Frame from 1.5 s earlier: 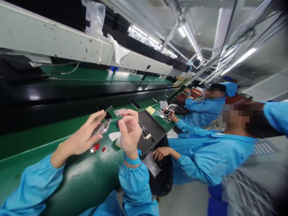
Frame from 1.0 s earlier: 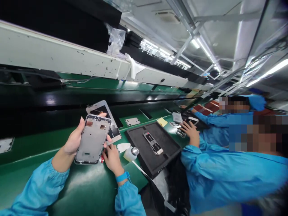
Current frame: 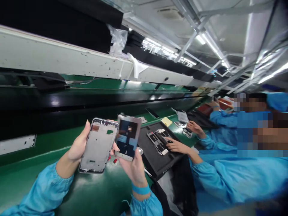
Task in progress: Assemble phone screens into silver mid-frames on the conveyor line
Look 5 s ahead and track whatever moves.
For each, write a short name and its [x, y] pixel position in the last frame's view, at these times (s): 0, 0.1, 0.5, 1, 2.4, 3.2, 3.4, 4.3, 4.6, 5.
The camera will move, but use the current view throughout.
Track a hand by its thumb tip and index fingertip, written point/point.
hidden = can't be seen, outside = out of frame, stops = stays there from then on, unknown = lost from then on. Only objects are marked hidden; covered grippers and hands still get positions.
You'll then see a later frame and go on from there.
silver phone mid-frame: [99, 146] [98, 146] [97, 132] [98, 134] [107, 145] [114, 167] [107, 152] [101, 138] [109, 131] [133, 111]
phone screen panel: [128, 137] [134, 141] [119, 147] [114, 148] [112, 141] [115, 167] [107, 152] [101, 138] [109, 131] [133, 111]
left hand: [89, 119]/[117, 127] [87, 118]/[114, 121] [81, 113]/[95, 105] [87, 117]/[94, 103] [112, 132]/[112, 122] [120, 141]/[125, 143] [105, 123]/[110, 126] [77, 115]/[95, 115] [86, 112]/[101, 110] [127, 96]/[131, 97]
right hand: [136, 147]/[113, 143] [137, 153]/[120, 142] [118, 170]/[120, 146] [114, 169]/[114, 146] [103, 162]/[106, 141] [123, 140]/[123, 156] [121, 146]/[109, 147] [106, 163]/[101, 168] [114, 159]/[110, 164] [162, 139]/[156, 134]

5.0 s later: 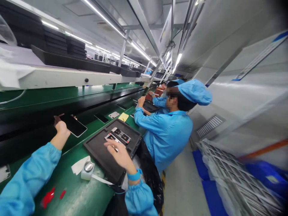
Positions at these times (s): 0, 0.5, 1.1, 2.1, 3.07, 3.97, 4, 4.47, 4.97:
silver phone mid-frame: [73, 125] [81, 125] [87, 124] hidden hidden hidden hidden hidden hidden
phone screen panel: [73, 125] [81, 125] [87, 124] hidden hidden hidden hidden hidden hidden
silver phone mid-frame: [114, 115] [114, 115] [114, 115] [117, 110] [60, 156] [63, 155] [64, 156] [80, 178] [86, 159]
phone screen panel: [121, 135] [120, 134] [119, 134] [119, 133] [103, 146] [104, 152] [104, 153] [59, 152] [38, 163]
small red pull tab: hidden hidden hidden hidden hidden hidden hidden [57, 144] [38, 155]
right hand: [105, 145]/[104, 140] [122, 140]/[125, 135] [120, 141]/[124, 134] [124, 140]/[123, 131] [102, 150]/[98, 149] [106, 153]/[110, 155] [105, 152]/[110, 155] [72, 160]/[73, 162] [35, 165]/[45, 151]

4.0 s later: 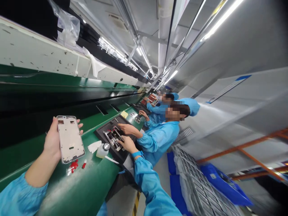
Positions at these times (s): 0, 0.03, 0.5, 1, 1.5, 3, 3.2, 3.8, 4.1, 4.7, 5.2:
silver phone mid-frame: [70, 139] [71, 140] [89, 162] [95, 147] [67, 130] [79, 162] [80, 148] [79, 146] [82, 151] [69, 151] [75, 158]
phone screen panel: [115, 139] [116, 140] [104, 131] [101, 136] [61, 111] [114, 155] [101, 159] [90, 159] [91, 148] [82, 152] [86, 163]
small red pull tab: hidden hidden [105, 123] [107, 126] [84, 168] hidden hidden hidden hidden hidden hidden
left hand: [58, 118]/[78, 120] [60, 118]/[79, 121] [93, 137]/[108, 135] [102, 153]/[103, 132] [61, 129]/[71, 111] [61, 132]/[86, 120] [58, 124]/[77, 115] [67, 134]/[75, 121] [82, 138]/[81, 126] [74, 141]/[75, 126] [69, 127]/[90, 130]
right hand: [117, 140]/[121, 142] [118, 139]/[122, 142] [116, 136]/[108, 140] [111, 132]/[107, 126] [87, 160]/[89, 164] [110, 183]/[107, 152] [102, 188]/[102, 151] [91, 191]/[91, 153] [86, 178]/[91, 143] [68, 181]/[80, 140] [96, 156]/[100, 129]

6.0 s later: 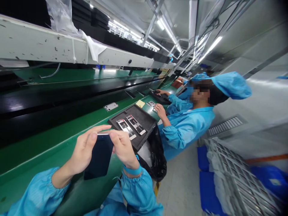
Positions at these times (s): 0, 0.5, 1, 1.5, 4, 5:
silver phone mid-frame: [99, 156] [92, 147] [82, 138] [84, 135] hidden hidden
phone screen panel: [99, 156] [92, 147] [82, 138] [84, 135] hidden hidden
silver phone mid-frame: [111, 106] [111, 106] [111, 106] [111, 106] [128, 99] [122, 98]
left hand: [97, 131]/[109, 127] [84, 114]/[99, 121] [57, 111]/[78, 110] [53, 113]/[74, 109] [129, 100]/[122, 97] [111, 95]/[105, 93]
right hand: [108, 132]/[100, 145] [110, 136]/[103, 149] [99, 154]/[101, 173] [93, 153]/[93, 171] [135, 129]/[133, 130] [134, 128]/[132, 129]

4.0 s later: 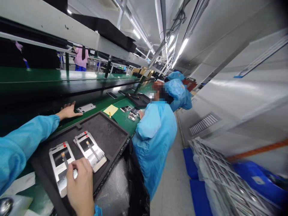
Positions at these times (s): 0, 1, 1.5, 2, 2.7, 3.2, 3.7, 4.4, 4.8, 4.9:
silver phone mid-frame: [86, 108] outside hidden hidden hidden hidden hidden hidden hidden hidden
phone screen panel: [64, 167] [67, 166] [70, 163] [42, 179] outside hidden hidden hidden hidden hidden
small red pull tab: [64, 145] [64, 145] hidden hidden outside hidden hidden outside outside outside
left hand: [84, 110]/[78, 105] outside unknown
right hand: [72, 167]/[68, 171] [71, 166]/[68, 168] [53, 177]/[70, 160] unknown

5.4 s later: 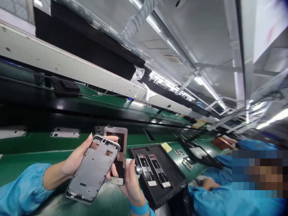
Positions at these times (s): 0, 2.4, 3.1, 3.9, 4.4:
silver phone mid-frame: [93, 168] [97, 153] [100, 151] [103, 144] [105, 152]
phone screen panel: [117, 154] hidden [118, 176] [112, 162] [109, 147]
left hand: [92, 132]/[117, 137] [77, 139]/[106, 129] [89, 136]/[106, 127] [102, 124]/[105, 121] [110, 135]/[110, 131]

